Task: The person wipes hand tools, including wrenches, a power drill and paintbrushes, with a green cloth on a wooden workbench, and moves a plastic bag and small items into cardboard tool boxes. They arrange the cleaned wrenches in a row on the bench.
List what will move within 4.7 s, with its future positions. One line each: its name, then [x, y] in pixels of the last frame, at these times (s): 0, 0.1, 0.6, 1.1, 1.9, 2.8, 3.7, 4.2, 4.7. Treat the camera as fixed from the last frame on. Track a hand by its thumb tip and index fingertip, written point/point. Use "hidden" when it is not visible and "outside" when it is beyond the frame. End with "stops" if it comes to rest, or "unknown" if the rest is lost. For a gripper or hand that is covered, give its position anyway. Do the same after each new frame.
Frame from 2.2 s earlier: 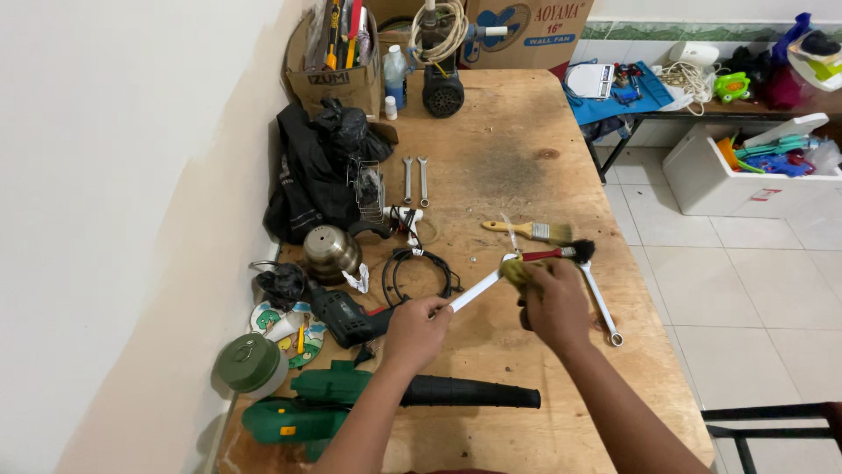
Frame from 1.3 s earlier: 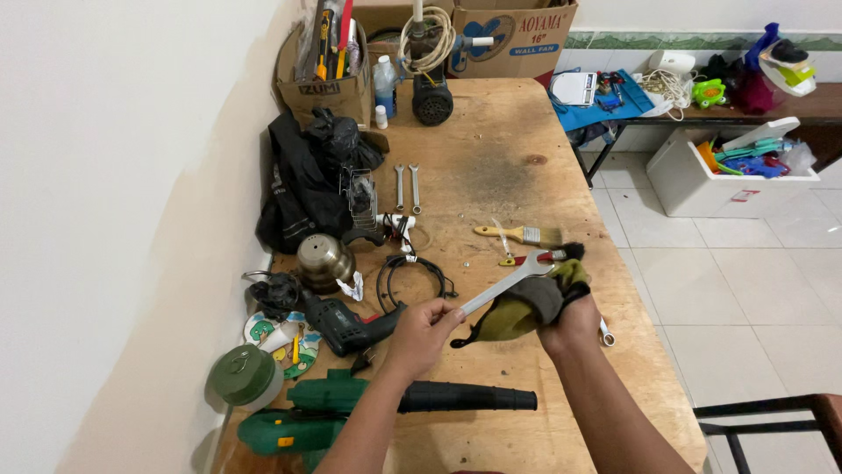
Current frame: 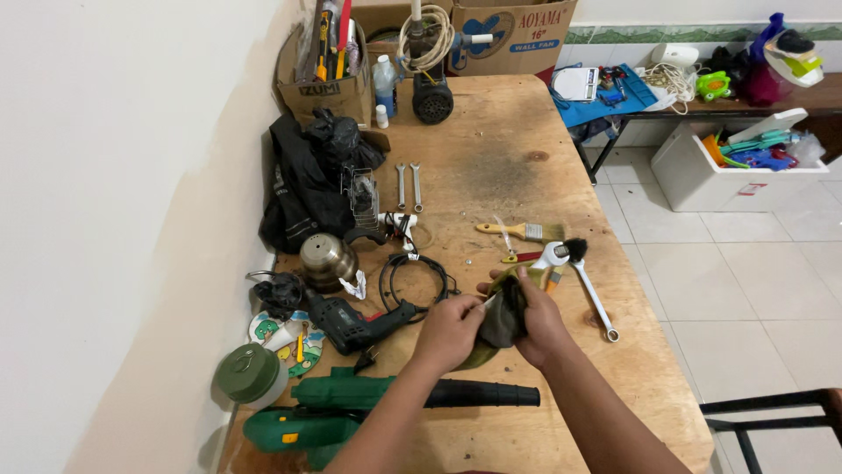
large silver combination wrench: [507, 288] [512, 285] [481, 308] [480, 300] [486, 301] [465, 305] [492, 291] [494, 294] [486, 290]
olive green cloth: [505, 311] [509, 311] [506, 329] [540, 328] [521, 279] [503, 293] [540, 294] [529, 311] [522, 269]
left hand: [482, 303]/[482, 308] [490, 312]/[488, 314] [485, 287]/[468, 290] [445, 291]/[418, 296] [474, 317]/[458, 295] [466, 317]/[451, 298] [453, 299]/[429, 312] [468, 314]/[452, 313] [464, 323]/[465, 325]
right hand: [523, 271]/[499, 276] [520, 271]/[500, 278] [471, 331]/[491, 337] [509, 301]/[516, 311] [488, 279]/[508, 302] [470, 284]/[495, 301] [536, 262]/[534, 263] [577, 246]/[555, 255] [514, 270]/[519, 254]

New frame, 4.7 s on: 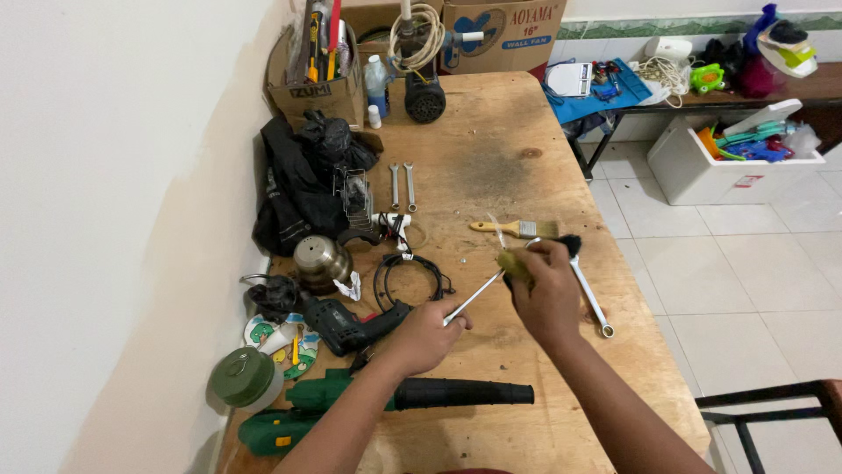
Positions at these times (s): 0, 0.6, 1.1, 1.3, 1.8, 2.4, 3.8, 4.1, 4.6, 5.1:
large silver combination wrench: [483, 288] [489, 274] [480, 287] [484, 295] [488, 294] [463, 274] [475, 278] [487, 286] [458, 295] [452, 296]
olive green cloth: [518, 267] [454, 310] [478, 298] [524, 273] [511, 297] [482, 280] [532, 300] [548, 286] [513, 289] [495, 301]
left hand: [461, 321]/[462, 323] [459, 317]/[461, 316] [464, 318]/[459, 319] [456, 325]/[451, 327] [472, 335]/[472, 347] [467, 279]/[463, 271] [399, 278]/[415, 293] [421, 278]/[434, 301] [384, 285]/[402, 305] [384, 282]/[403, 303]
right hand: [511, 268]/[515, 252] [462, 316]/[450, 296] [483, 307]/[471, 285] [526, 281]/[521, 259] [539, 252]/[521, 250] [477, 288]/[483, 285] [539, 255]/[532, 258] [513, 276]/[527, 271] [496, 292]/[510, 287] [482, 311]/[493, 297]

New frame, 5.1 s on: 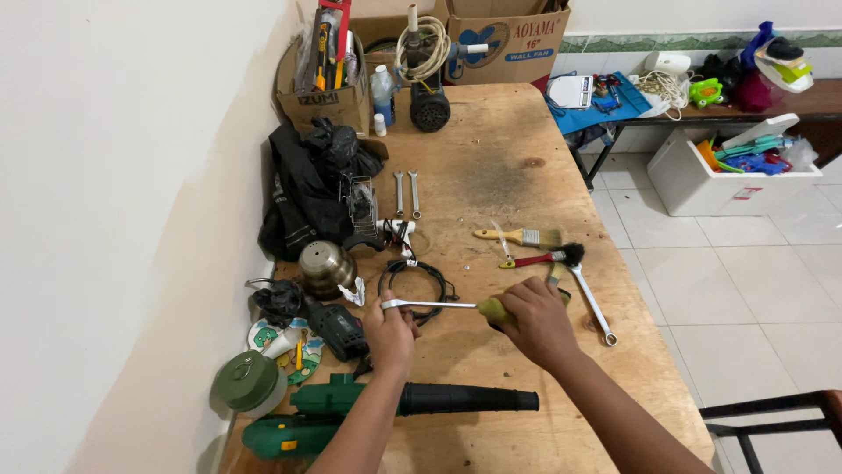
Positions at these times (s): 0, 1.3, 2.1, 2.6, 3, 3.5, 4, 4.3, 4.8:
large silver combination wrench: [457, 304] [461, 306] [447, 297] [535, 298] [477, 303] [490, 309] [538, 313] [587, 334] [691, 335]
olive green cloth: [500, 309] [519, 341] [490, 340] [516, 297] [503, 308] [538, 342] [574, 339] [643, 342] [734, 384]
left hand: [390, 290]/[408, 312] [410, 275]/[421, 297] [416, 273]/[423, 282] [458, 294]/[458, 305] [421, 293]/[427, 313] [432, 301]/[442, 314] [480, 300]/[506, 306] [563, 318]/[574, 327] [693, 325]/[691, 321]
right hand: [487, 319]/[497, 305] [491, 339]/[493, 325] [456, 318]/[460, 313] [492, 296]/[497, 289] [497, 320]/[504, 307] [530, 288]/[537, 295] [658, 290]/[634, 294] [661, 307]/[660, 318] [728, 328]/[726, 340]

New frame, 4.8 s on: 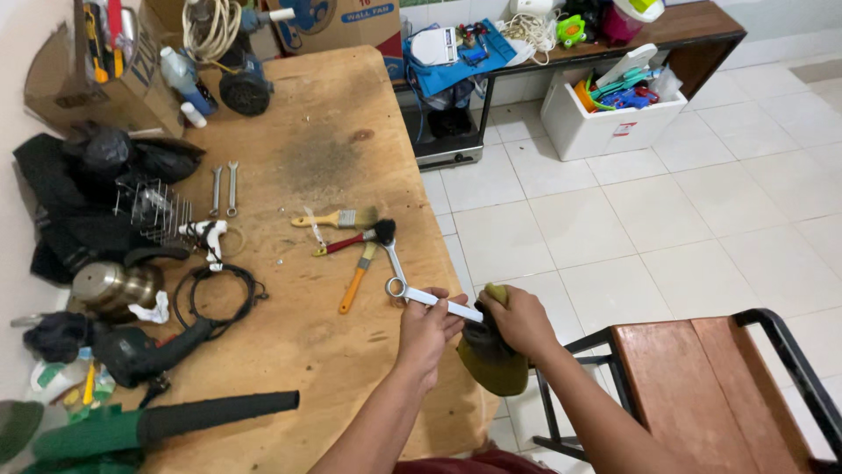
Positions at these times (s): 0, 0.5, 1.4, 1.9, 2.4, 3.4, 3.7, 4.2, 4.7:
large silver combination wrench: [450, 307] [435, 279] [321, 268] [316, 300] [349, 259] [339, 203] [337, 188] [309, 191] [288, 212]
olive green cloth: [492, 349] [466, 294] [350, 235] [355, 260] [355, 194] [357, 131] [348, 145] [304, 137] [290, 142]
left hand: [441, 299]/[445, 294] [431, 269]/[434, 263] [307, 250]/[315, 237] [284, 314]/[293, 284] [331, 261]/[335, 242] [330, 154]/[346, 133] [306, 169]/[317, 158] [287, 198]/[288, 196] [272, 221]/[276, 218]
right hand: [486, 295]/[493, 305] [472, 228]/[462, 239] [306, 215]/[311, 210] [317, 235]/[320, 234] [344, 180]/[331, 157] [387, 147]/[359, 140] [369, 144]/[343, 138] [311, 137]/[296, 144] [279, 135]/[282, 151]

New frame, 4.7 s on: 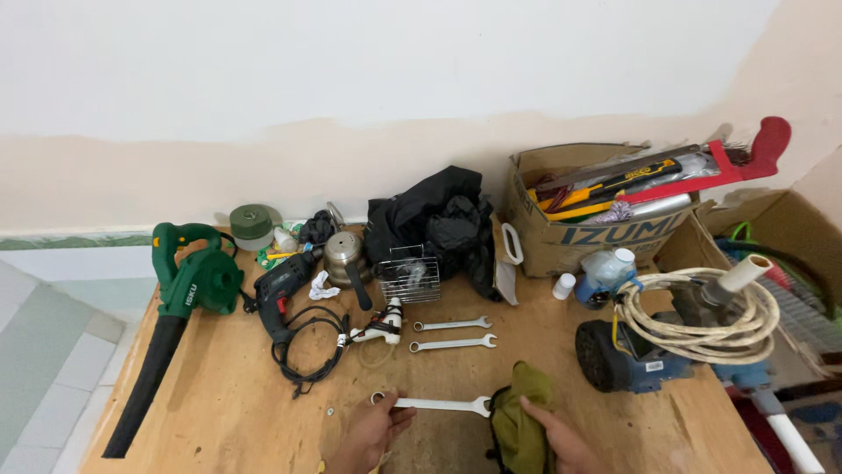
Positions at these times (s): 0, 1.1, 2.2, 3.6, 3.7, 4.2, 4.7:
large silver combination wrench: [435, 404] [459, 379] [457, 370] stops
olive green cloth: [521, 419] [542, 436] [530, 439] outside outside outside outside
left hand: [391, 392]/[403, 396] [428, 383]/[416, 370] outside outside outside outside outside
right hand: [525, 403]/[510, 404] [552, 413]/[545, 412] [530, 430]/[541, 419] outside outside outside outside

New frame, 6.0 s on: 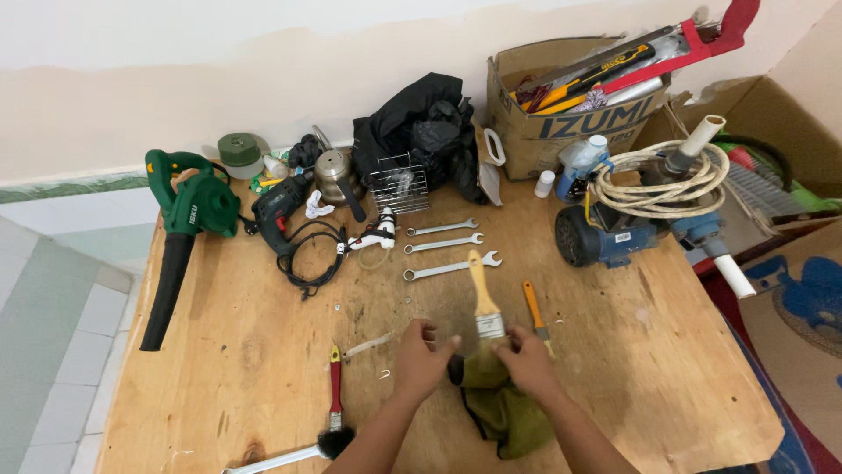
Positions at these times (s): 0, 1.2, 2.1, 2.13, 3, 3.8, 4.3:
olive green cloth: [504, 407] [504, 407] [504, 407] [504, 407] [450, 381] [435, 413] [435, 413]
wide wooden-handled paintbrush: [485, 307] [570, 311] stops
red-handled black-bristle paintbrush: [335, 400] [442, 329] [612, 323] [611, 323] [608, 317] stops
long silver combination wrench: [279, 461] [279, 461] [279, 461] [279, 461] [294, 456] [307, 425] [243, 402]
clear plastic strip: [368, 345] [368, 345] [368, 345] [368, 345] [368, 345] [339, 344] [444, 372]
left hand: [456, 341]/[433, 329] [450, 312]/[427, 303] [457, 346]/[448, 343] [456, 345]/[447, 342] outside/[279, 453] [220, 468]/[217, 458] [180, 422]/[171, 434]
right hand: [494, 348]/[501, 331] [460, 358]/[458, 349] [634, 335]/[628, 329] [634, 334]/[629, 328] [418, 337]/[426, 320] [339, 373]/[342, 366] [411, 398]/[434, 392]

